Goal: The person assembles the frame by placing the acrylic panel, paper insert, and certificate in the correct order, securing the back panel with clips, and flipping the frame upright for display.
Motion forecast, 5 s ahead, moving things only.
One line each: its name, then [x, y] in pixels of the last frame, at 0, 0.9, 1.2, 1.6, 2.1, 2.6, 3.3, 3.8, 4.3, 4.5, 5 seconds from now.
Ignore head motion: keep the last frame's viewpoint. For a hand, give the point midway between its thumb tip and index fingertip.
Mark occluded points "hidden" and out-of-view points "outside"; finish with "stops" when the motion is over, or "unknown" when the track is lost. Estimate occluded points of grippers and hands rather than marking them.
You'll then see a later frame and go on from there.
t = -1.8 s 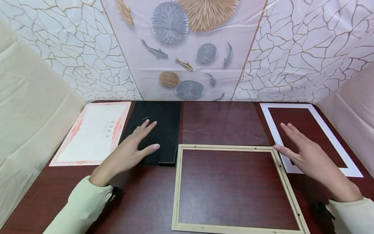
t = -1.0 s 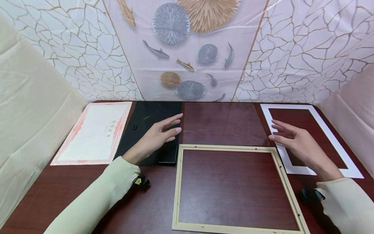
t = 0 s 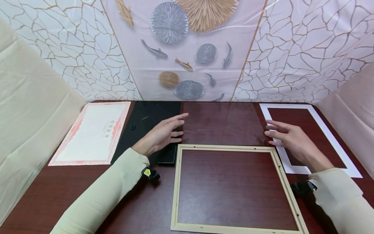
clear acrylic sheet: [221, 122] [222, 122] [222, 121] [222, 121] [224, 120] [224, 124] [224, 130] [228, 139] [232, 149] [232, 155] [233, 177]
left hand: [189, 118] [189, 119] [190, 120] [191, 120] [193, 123] [192, 129] [189, 136] [190, 143] [191, 150] [189, 156] [190, 176]
right hand: [268, 125] [267, 126] [266, 126] [268, 127] [272, 127] [272, 127] [278, 136] [280, 138] [281, 147] [282, 152] [283, 166]

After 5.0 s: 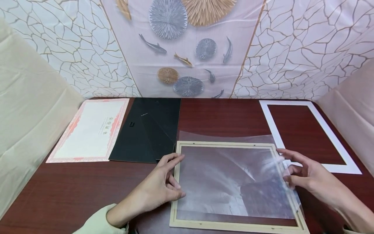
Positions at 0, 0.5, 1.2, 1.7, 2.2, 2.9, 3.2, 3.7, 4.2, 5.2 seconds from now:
clear acrylic sheet: [233, 174] [233, 180] [233, 182] [233, 183] [232, 184] [232, 184] [232, 184] [232, 184] [232, 184] [232, 172]
light wooden picture frame: [232, 183] [232, 183] [232, 183] [232, 183] [232, 183] [232, 183] [232, 183] [232, 183] [232, 183] [232, 172]
left hand: [189, 173] [190, 179] [190, 181] [190, 182] [190, 185] [190, 187] [191, 190] [191, 198] [193, 199] [193, 186]
right hand: [283, 163] [282, 169] [281, 171] [279, 171] [278, 172] [277, 174] [277, 174] [278, 172] [286, 165] [300, 145]

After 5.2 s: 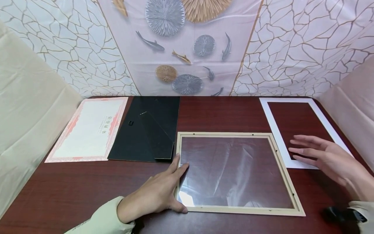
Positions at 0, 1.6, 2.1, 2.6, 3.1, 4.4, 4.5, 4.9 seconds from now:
white paper mat border: [304, 130] [300, 129] [301, 131] [302, 132] [296, 132] [266, 140] [264, 141] [255, 141]
right hand: [300, 143] [293, 140] unknown

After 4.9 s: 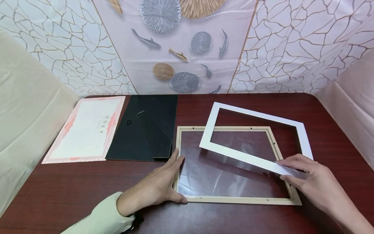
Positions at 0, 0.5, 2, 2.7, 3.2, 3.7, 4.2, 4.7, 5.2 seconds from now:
clear acrylic sheet: [230, 163] [231, 155] [230, 154] [230, 154] [230, 154] [230, 154] [230, 154] [230, 152] [231, 148]
light wooden picture frame: [230, 163] [231, 157] [230, 155] [230, 155] [230, 155] [230, 155] [230, 154] [230, 153] [231, 149]
white paper mat border: [254, 138] [238, 148] [230, 152] [229, 153] [229, 153] [230, 153] [230, 153] [230, 152] [231, 148]
left hand: [190, 175] [189, 170] [189, 168] [189, 168] [189, 168] [190, 170] [188, 170] [179, 165] [136, 142]
right hand: [283, 171] [270, 179] [260, 183] [261, 182] [261, 182] [261, 182] [262, 173] [263, 171] [263, 166]

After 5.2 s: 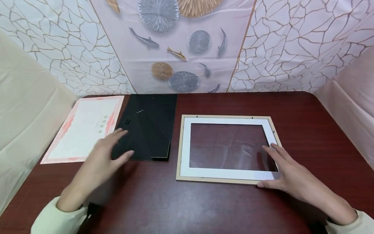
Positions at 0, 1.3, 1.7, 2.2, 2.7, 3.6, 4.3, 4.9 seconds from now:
pink-bordered certificate: [86, 129] [86, 129] [89, 128] [90, 128] [92, 126] [88, 122] [81, 123] [80, 101]
left hand: [135, 142] [83, 146] [81, 148] [83, 147] [85, 144] [66, 138] [57, 145] [48, 137]

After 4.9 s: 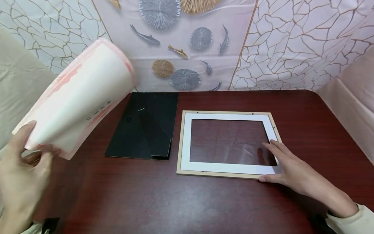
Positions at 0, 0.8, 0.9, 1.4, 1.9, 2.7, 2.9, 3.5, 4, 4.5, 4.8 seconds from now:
pink-bordered certificate: [81, 99] [177, 96] [188, 98] [224, 115] [231, 141] [225, 152] [227, 152] [223, 144] [233, 137] [232, 144] [232, 143]
left hand: [49, 135] [139, 120] [147, 119] [176, 122] [188, 125] [193, 149] [193, 153] [188, 147] [199, 139] [197, 143] [197, 146]
right hand: [262, 159] [262, 160] [262, 160] [265, 160] [265, 157] [274, 158] [274, 158] [277, 160] [279, 158] [279, 157] [281, 152]

